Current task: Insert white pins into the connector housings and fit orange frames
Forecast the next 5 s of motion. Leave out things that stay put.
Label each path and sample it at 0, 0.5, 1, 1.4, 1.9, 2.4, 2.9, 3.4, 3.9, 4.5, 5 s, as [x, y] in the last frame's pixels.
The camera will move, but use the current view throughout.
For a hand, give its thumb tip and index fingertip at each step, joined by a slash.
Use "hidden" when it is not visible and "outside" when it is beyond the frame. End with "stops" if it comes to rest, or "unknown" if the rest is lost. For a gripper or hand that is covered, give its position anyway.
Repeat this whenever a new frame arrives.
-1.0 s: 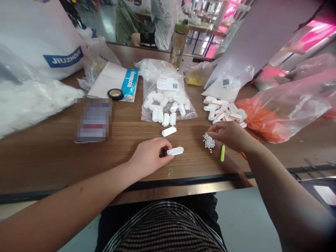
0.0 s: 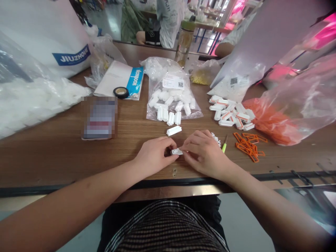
right hand: [184, 151]/[181, 154] [207, 139]/[203, 141] [224, 140]/[225, 143] [221, 139]/[219, 139] [226, 138]/[224, 139] [193, 145]/[193, 148] [183, 149]/[183, 152] [184, 153]/[184, 155] [212, 132]/[214, 134] [218, 133]/[218, 134] [190, 147]/[191, 150]

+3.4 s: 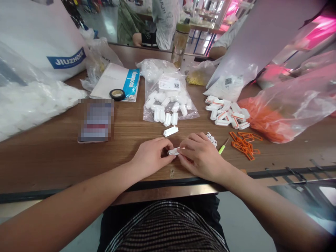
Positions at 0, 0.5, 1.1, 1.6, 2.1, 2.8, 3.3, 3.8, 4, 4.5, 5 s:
right hand: [181, 154]/[181, 155] [209, 131]/[211, 134] [214, 132]/[214, 133] [187, 147]/[187, 150] [181, 150]/[180, 153] [200, 137]/[198, 140] [216, 138]/[215, 140] [218, 139]/[218, 141] [220, 137]/[222, 141] [219, 139]/[219, 141] [181, 148]/[183, 151]

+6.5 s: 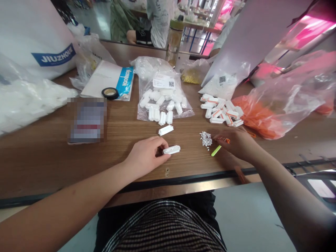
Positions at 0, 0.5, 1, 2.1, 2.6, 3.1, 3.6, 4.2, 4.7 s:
right hand: [218, 139]/[214, 140] [218, 140]/[218, 141] [180, 146]/[181, 149] [178, 146]/[178, 150] [179, 146]/[176, 148] [176, 153]/[177, 157] [213, 142]/[214, 145] [213, 143]/[212, 145] [203, 141]/[205, 144]

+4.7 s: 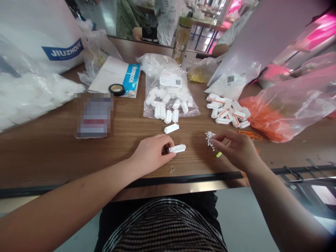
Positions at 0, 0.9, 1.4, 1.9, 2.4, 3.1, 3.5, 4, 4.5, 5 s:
right hand: [209, 141]/[210, 144] [183, 150]/[183, 153] [204, 137]/[200, 137] [218, 134]/[218, 137] [222, 139]/[220, 139] [222, 137]/[219, 137] [221, 138]/[221, 140] [184, 145]/[185, 148] [183, 144]/[185, 148] [182, 143]/[184, 148]

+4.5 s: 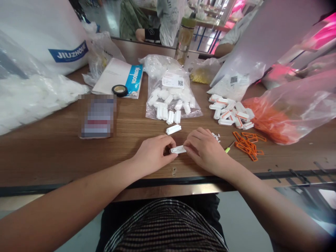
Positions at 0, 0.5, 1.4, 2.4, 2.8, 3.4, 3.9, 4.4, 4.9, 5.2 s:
right hand: [185, 145]/[187, 149] [184, 144]/[186, 149] [187, 150]/[184, 151] [220, 133]/[218, 133] [221, 134]/[221, 136] [184, 146]/[184, 148] [184, 147]/[179, 147] [184, 152]/[183, 155] [196, 147]/[190, 146] [227, 136]/[220, 134]

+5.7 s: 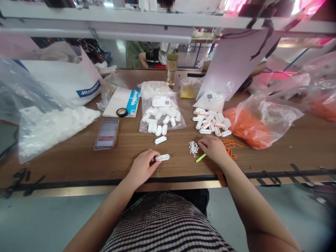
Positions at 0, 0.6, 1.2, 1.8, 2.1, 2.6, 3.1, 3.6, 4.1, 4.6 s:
right hand: [200, 143]/[199, 146] [199, 144]/[202, 148] [202, 146]/[201, 148] [202, 147]/[201, 150] [192, 148]/[193, 151] [169, 157]/[171, 160] [169, 157]/[167, 158] [170, 156]/[171, 160] [201, 149]/[200, 152] [203, 147]/[202, 149]

